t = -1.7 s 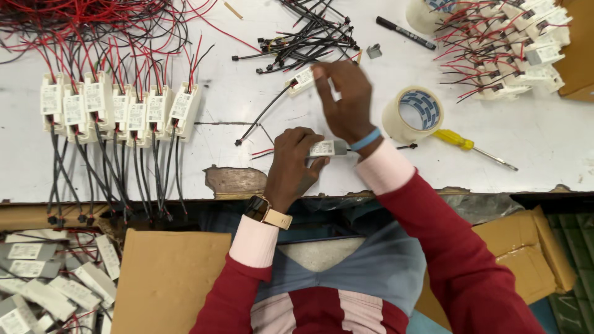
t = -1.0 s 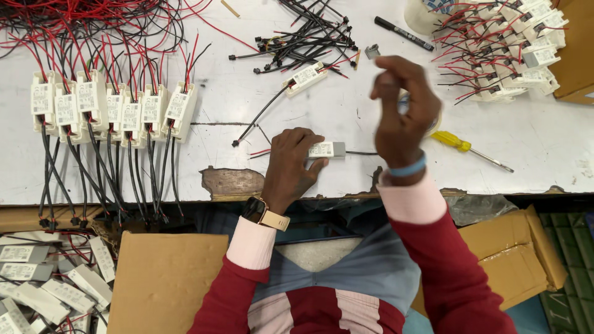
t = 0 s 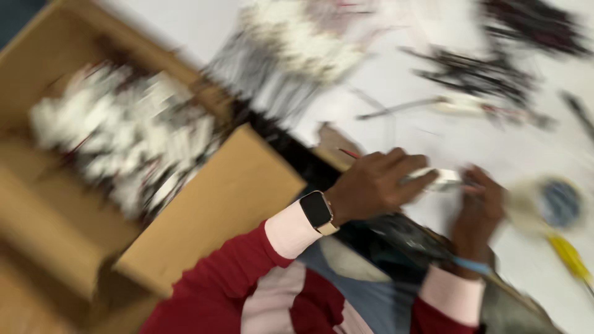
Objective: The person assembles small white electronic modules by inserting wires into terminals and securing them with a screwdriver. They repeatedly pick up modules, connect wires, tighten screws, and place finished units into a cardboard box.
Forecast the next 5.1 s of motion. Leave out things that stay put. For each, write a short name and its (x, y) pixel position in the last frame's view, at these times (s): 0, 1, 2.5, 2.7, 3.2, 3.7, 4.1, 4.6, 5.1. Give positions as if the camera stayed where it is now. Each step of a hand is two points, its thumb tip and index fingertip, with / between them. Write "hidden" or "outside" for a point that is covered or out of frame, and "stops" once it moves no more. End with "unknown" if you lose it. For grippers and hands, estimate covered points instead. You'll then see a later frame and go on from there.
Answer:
white wired module: hidden hidden (311, 73) (321, 71) (411, 113) (437, 179) (437, 180) (439, 188) (435, 190)
white wired module: hidden hidden hidden hidden (402, 99) (439, 165) (441, 162) (447, 167) (446, 168)
small grey end cap: (544, 122) (544, 122) (544, 122) (544, 122) (544, 122) (544, 122) (532, 153) (516, 194) (498, 192)
left hand: (411, 186)/(430, 168) (56, 136)/(52, 138) (331, 96)/(316, 72) (337, 97)/(326, 75) (397, 132)/(412, 98) (424, 188)/(459, 168) (434, 200)/(443, 181) (440, 205)/(451, 181) (437, 207)/(449, 182)
right hand: (474, 178)/(474, 167) (444, 179)/(455, 175) (433, 201)/(441, 194) (433, 198)/(443, 191) (447, 193)/(457, 187) outside (520, 129)/(531, 125) (503, 199)/(516, 196) (481, 197)/(500, 201)

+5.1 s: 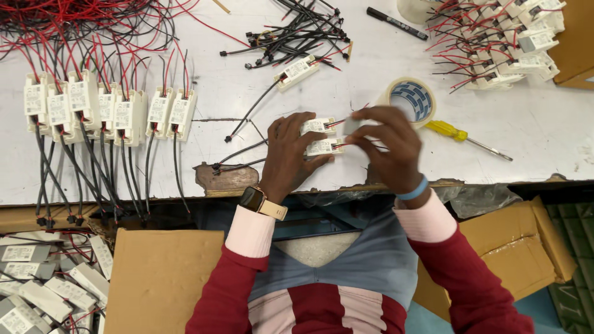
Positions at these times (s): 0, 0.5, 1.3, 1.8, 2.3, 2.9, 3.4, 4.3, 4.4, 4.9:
white wired module: (321, 148) (315, 149) (316, 151) (319, 151) (320, 152) (320, 146) (319, 141) (321, 141) (322, 141) (326, 134)
small grey end cap: (352, 128) (333, 147) (338, 149) (340, 149) (341, 151) (341, 143) (339, 138) (339, 138) (340, 139) (341, 132)
left hand: (330, 161)/(323, 136) (328, 161)/(323, 138) (330, 165)/(325, 139) (333, 167)/(324, 143) (333, 168)/(324, 146) (333, 158)/(333, 135) (334, 154)/(334, 130) (332, 153)/(331, 132) (332, 153)/(331, 131) (333, 149)/(333, 122)
right hand: (347, 138)/(359, 132) (335, 157)/(336, 143) (337, 159)/(335, 141) (389, 50)/(391, 36) (415, 46)/(399, 29) (313, 225)/(308, 221) (358, 179)/(371, 160) (375, 171)/(381, 174) (374, 172)/(380, 174) (367, 176)/(374, 173)

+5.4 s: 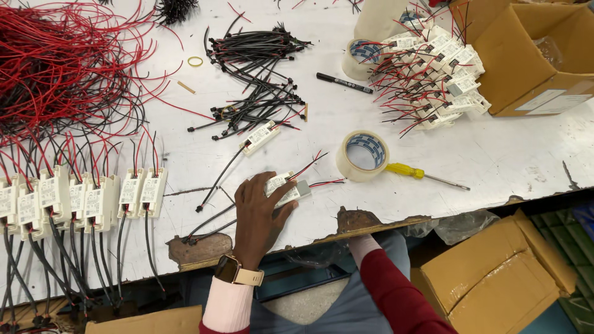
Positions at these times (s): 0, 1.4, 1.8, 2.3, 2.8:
right hand: (335, 222)/(344, 213) (340, 223)/(347, 216) (358, 205)/(362, 201) (375, 216)/(365, 212) (376, 270)/(371, 252)

